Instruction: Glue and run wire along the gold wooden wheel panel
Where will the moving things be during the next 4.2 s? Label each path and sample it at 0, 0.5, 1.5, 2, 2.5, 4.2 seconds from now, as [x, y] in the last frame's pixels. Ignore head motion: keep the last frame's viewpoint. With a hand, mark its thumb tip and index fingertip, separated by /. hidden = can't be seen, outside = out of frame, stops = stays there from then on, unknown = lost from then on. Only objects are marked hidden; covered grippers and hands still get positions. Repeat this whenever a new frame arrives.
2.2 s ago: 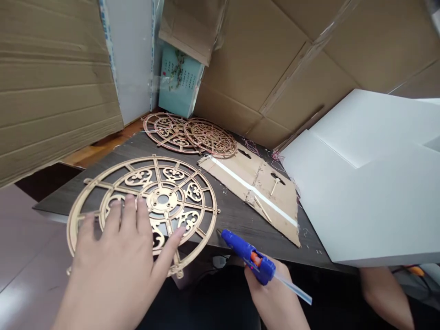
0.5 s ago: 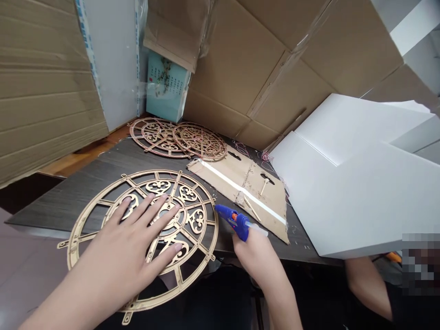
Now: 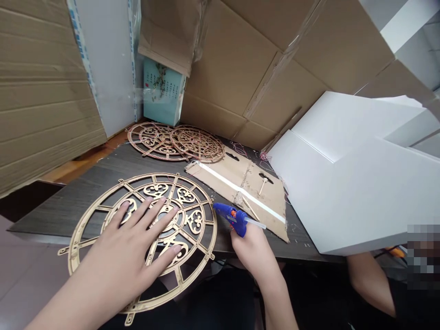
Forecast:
blue hot glue gun: [233, 217] [237, 214] [233, 212] [234, 216] [234, 216] [229, 207]
right hand: [235, 230]/[232, 234] [235, 226]/[231, 228] [233, 226]/[231, 230] [234, 229]/[231, 231] [234, 230]/[230, 231] [230, 222]/[222, 215]

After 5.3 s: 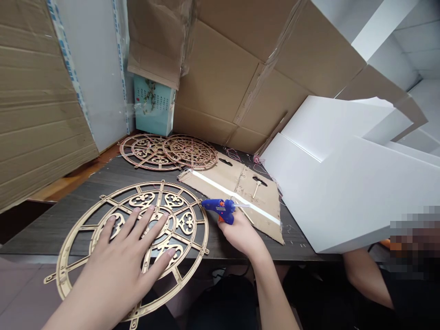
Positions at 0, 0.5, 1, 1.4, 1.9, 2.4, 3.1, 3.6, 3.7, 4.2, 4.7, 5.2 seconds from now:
blue hot glue gun: [221, 208] [217, 214] [217, 205] [217, 200] [222, 216] [220, 210] [218, 212] [210, 209] [212, 210] [215, 205] [219, 200] [212, 200]
gold wooden wheel panel: [146, 227] [144, 227] [143, 227] [147, 230] [147, 232] [149, 233] [151, 235] stops
left hand: [170, 250]/[167, 217] [169, 248]/[167, 215] [168, 247]/[165, 215] [169, 255]/[170, 218] [171, 254]/[171, 219] [173, 253]/[173, 219] [175, 254]/[173, 219] [177, 253]/[175, 218] [177, 253]/[175, 220] stops
right hand: [221, 219]/[211, 209] [221, 226]/[219, 229] unknown

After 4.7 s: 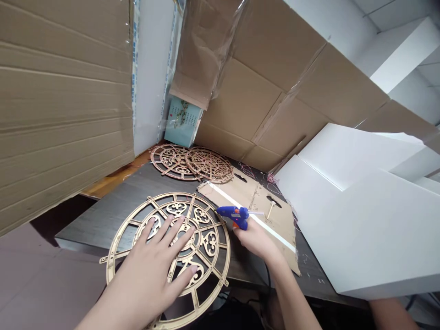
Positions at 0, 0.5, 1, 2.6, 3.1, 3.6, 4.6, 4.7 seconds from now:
blue hot glue gun: [235, 215] [228, 215] hidden [219, 223] [219, 218] [221, 217] [224, 217] [224, 217]

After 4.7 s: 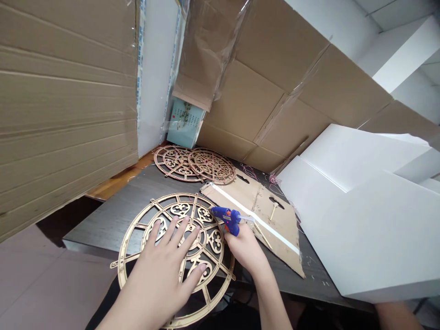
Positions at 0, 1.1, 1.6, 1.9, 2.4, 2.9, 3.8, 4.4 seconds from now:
blue hot glue gun: [228, 218] hidden [227, 215] [227, 223] [228, 238] [225, 247] [228, 245] [221, 236]

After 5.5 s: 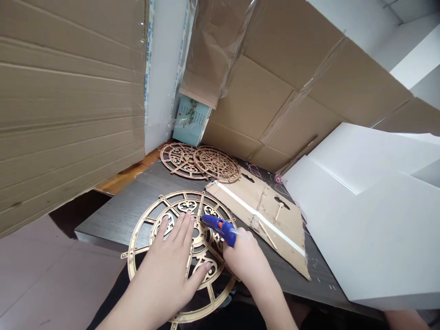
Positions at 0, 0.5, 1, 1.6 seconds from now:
blue hot glue gun: [221, 229] [224, 230] [235, 243] [238, 247]
right hand: [230, 244]/[229, 245] [233, 245]/[233, 246] [239, 252]/[239, 260] [244, 260]/[243, 267]

